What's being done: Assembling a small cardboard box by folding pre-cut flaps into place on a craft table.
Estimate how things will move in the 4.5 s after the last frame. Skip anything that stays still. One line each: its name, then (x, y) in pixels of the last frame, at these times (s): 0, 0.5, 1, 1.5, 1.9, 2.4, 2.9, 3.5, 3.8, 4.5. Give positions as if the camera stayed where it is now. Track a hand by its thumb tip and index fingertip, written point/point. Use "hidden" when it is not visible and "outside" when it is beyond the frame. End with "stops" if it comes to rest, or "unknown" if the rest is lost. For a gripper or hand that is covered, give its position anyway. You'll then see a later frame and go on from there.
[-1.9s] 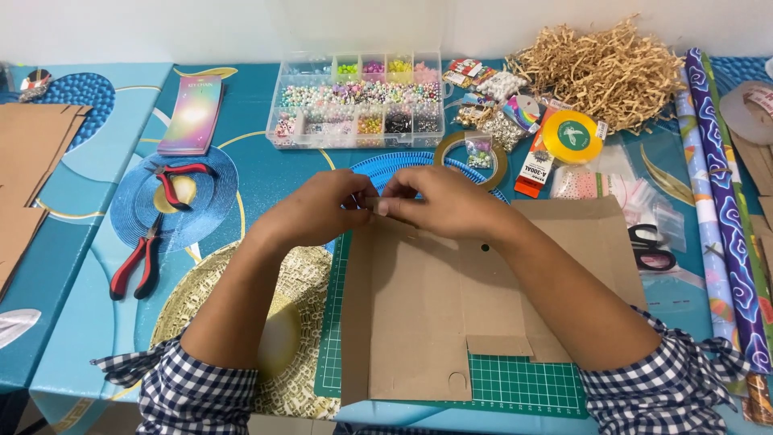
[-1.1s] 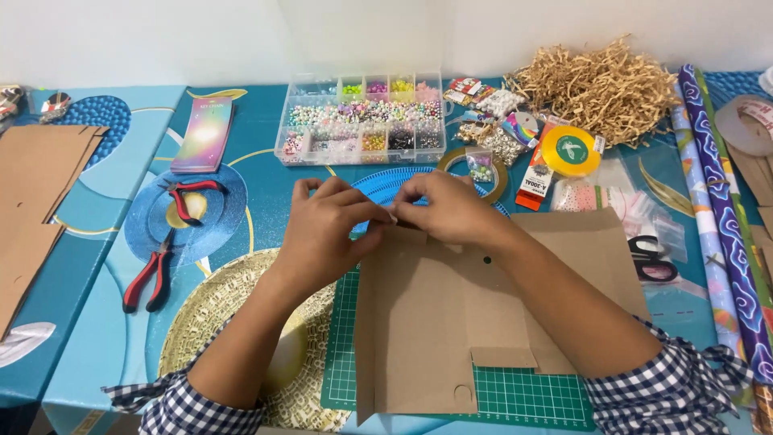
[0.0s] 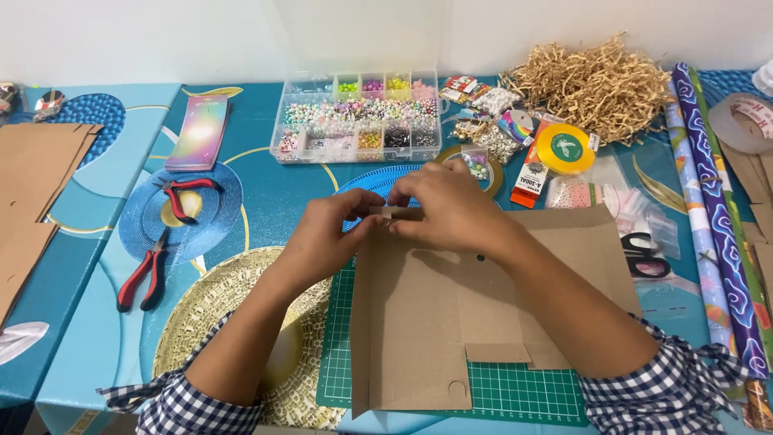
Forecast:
brown cardboard box: (486, 301) (484, 304) (483, 303) (484, 304) (478, 305) (478, 309) (464, 307) (468, 307) (465, 306) (461, 296)
left hand: (376, 218)/(384, 204) (370, 229)/(377, 212) (368, 227)/(379, 222) (375, 233)/(380, 223) (370, 229)/(374, 224) (388, 226)/(396, 219) (405, 232)/(415, 217) (407, 219)/(411, 213) (414, 223)/(416, 220) (411, 226)/(420, 216)
right hand: (395, 228)/(395, 210) (389, 231)/(391, 218) (395, 221)/(395, 220) (393, 222)/(392, 224) (457, 212)/(453, 203) (472, 235)/(460, 210) (472, 237)/(472, 232) (479, 233)/(475, 209) (464, 224)/(461, 207) (440, 211)/(436, 212)

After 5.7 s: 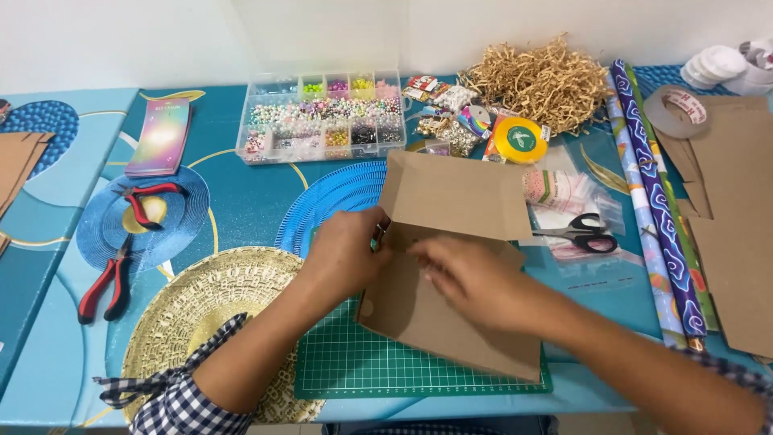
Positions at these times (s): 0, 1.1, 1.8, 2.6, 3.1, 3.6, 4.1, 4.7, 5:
brown cardboard box: (453, 260) (452, 270) (445, 266) (466, 273) (481, 290) (479, 288) (467, 289) (457, 274) (458, 274)
left hand: (388, 243)/(386, 232) (368, 241)/(369, 210) (385, 251)/(373, 215) (393, 275)/(394, 258) (404, 277)/(420, 262) (401, 282)/(420, 252) (403, 268)/(389, 228) (399, 252)/(373, 212) (404, 256)/(376, 213)
right hand: (429, 272)/(414, 257) (392, 237)/(404, 239) (415, 238)/(418, 250) (412, 243)/(412, 242) (439, 256)/(440, 262) (436, 257)/(444, 258) (414, 271)/(427, 273) (428, 261)/(432, 264) (420, 264)/(426, 265)

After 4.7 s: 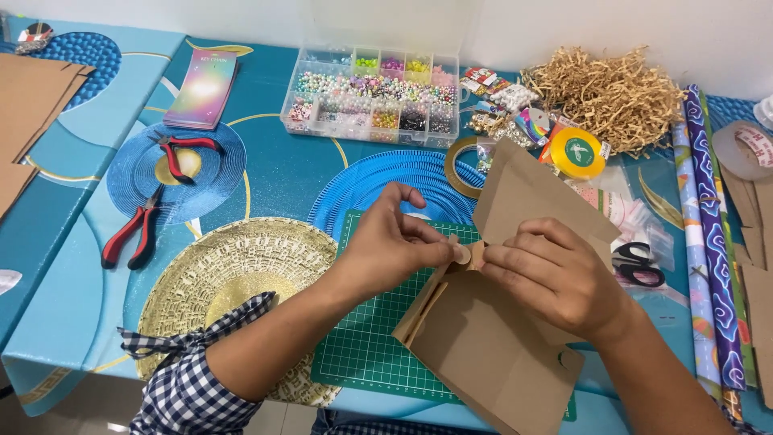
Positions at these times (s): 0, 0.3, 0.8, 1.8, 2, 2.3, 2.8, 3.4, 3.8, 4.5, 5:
brown cardboard box: (513, 288) (514, 288) (511, 288) (489, 233) (489, 234) (486, 233) (489, 231) (498, 241) (501, 239) (504, 240) (499, 237)
left hand: (451, 253)/(428, 205) (455, 257)/(430, 208) (456, 253)/(425, 202) (425, 200)/(381, 175) (425, 198)/(385, 178) (430, 210)/(386, 186) (435, 219)/(388, 194) (444, 230)/(401, 202) (445, 224)/(403, 201) (445, 227)/(425, 205) (405, 217)/(417, 200)
right hand: (486, 269)/(487, 272) (478, 271)/(480, 272) (463, 260)/(461, 259) (450, 197)/(457, 180) (455, 199)/(455, 193) (445, 212)/(443, 209) (446, 222)/(441, 217) (449, 232)/(440, 237) (441, 223)/(446, 228) (452, 222)/(450, 224) (444, 232)/(444, 236)

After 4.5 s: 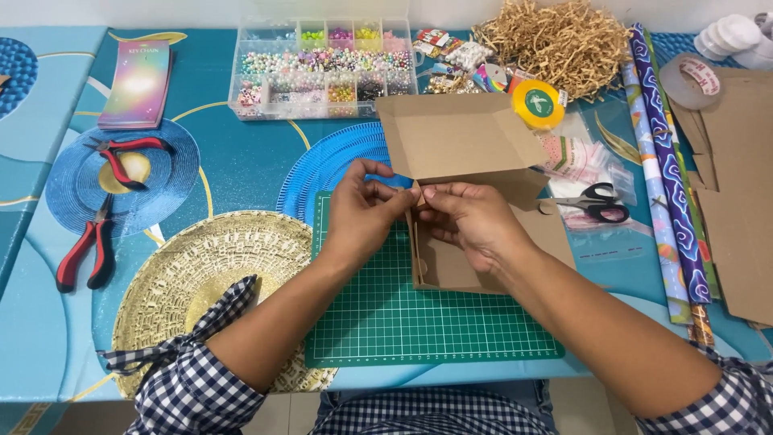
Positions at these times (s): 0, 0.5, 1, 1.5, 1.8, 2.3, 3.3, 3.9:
brown cardboard box: (473, 199) (468, 197) (459, 201) (459, 201) (462, 197) (448, 197) (422, 184) (444, 208)
left hand: (415, 195)/(391, 176) (373, 190)/(382, 171) (400, 238)/(400, 219) (403, 232)/(402, 223) (406, 228)/(402, 227) (396, 228)/(407, 232) (340, 201)/(370, 196) (470, 325)/(452, 323)
right hand: (421, 190)/(419, 192) (414, 201)/(415, 205) (414, 224)/(414, 231) (414, 244)/(421, 230) (413, 260)/(419, 241) (422, 259)/(425, 229) (523, 279)/(521, 277) (478, 266)/(479, 220)

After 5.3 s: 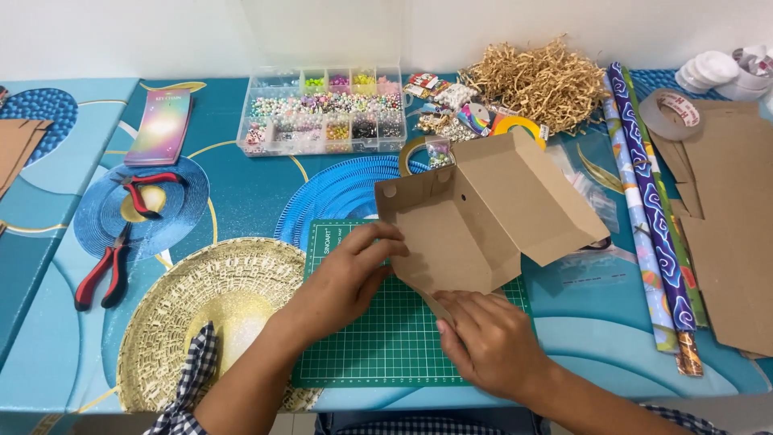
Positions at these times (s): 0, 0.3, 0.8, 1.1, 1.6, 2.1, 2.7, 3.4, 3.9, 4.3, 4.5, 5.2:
brown cardboard box: (473, 224) (473, 223) (474, 232) (465, 234) (478, 236) (478, 218) (483, 234) (482, 231) (487, 229) (487, 232) (489, 226) (475, 221)
left hand: (385, 267)/(405, 252) (388, 267)/(396, 266) (387, 286)/(391, 299) (397, 320)/(398, 322) (387, 324)/(379, 314) (399, 319)/(405, 287) (396, 305)/(401, 293) (403, 311)/(401, 307) (378, 270)/(374, 271) (377, 259)/(377, 269) (383, 261)/(400, 258) (418, 280)/(420, 276)
right hand: (439, 324)/(433, 301) (450, 309)/(458, 324) (433, 351)/(434, 315) (461, 354)/(454, 303) (440, 298)/(450, 298) (497, 305)/(476, 246) (493, 292)/(487, 279) (483, 296)/(457, 299) (508, 293)/(483, 301) (504, 294)/(472, 308) (505, 296)/(476, 296) (469, 288)/(477, 292)

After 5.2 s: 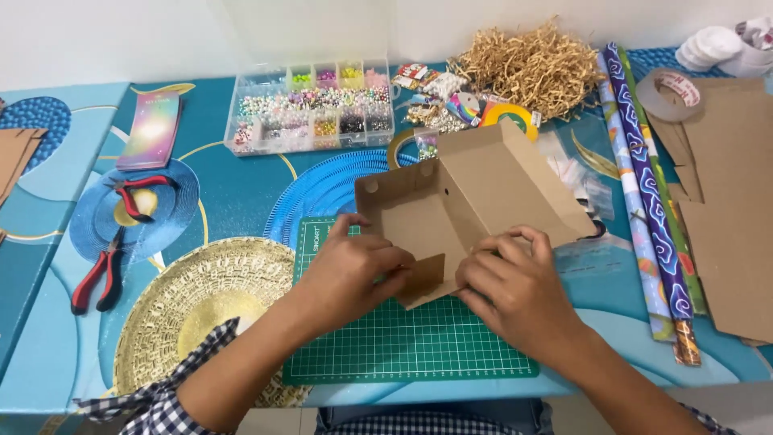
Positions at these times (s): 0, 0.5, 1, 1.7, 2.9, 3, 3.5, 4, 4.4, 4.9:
brown cardboard box: (461, 214) (456, 209) (457, 211) (446, 212) (446, 213) (444, 216) (442, 219) (445, 223) (437, 224) (418, 197)
left hand: (406, 275)/(407, 271) (377, 280)/(371, 258) (380, 261)/(381, 264) (383, 274)/(382, 277) (386, 281)/(388, 277) (386, 285)/(390, 281) (372, 287)/(385, 289) (375, 291)/(377, 294) (374, 300)/(378, 305) (384, 286)/(378, 292)
right hand: (458, 282)/(464, 286) (424, 276)/(429, 274) (403, 271)/(417, 264) (401, 290)/(403, 291) (394, 296)/(395, 289) (395, 298)/(395, 290) (393, 311)/(392, 297) (396, 318)/(404, 319) (399, 328)/(404, 327) (394, 289)/(393, 285)

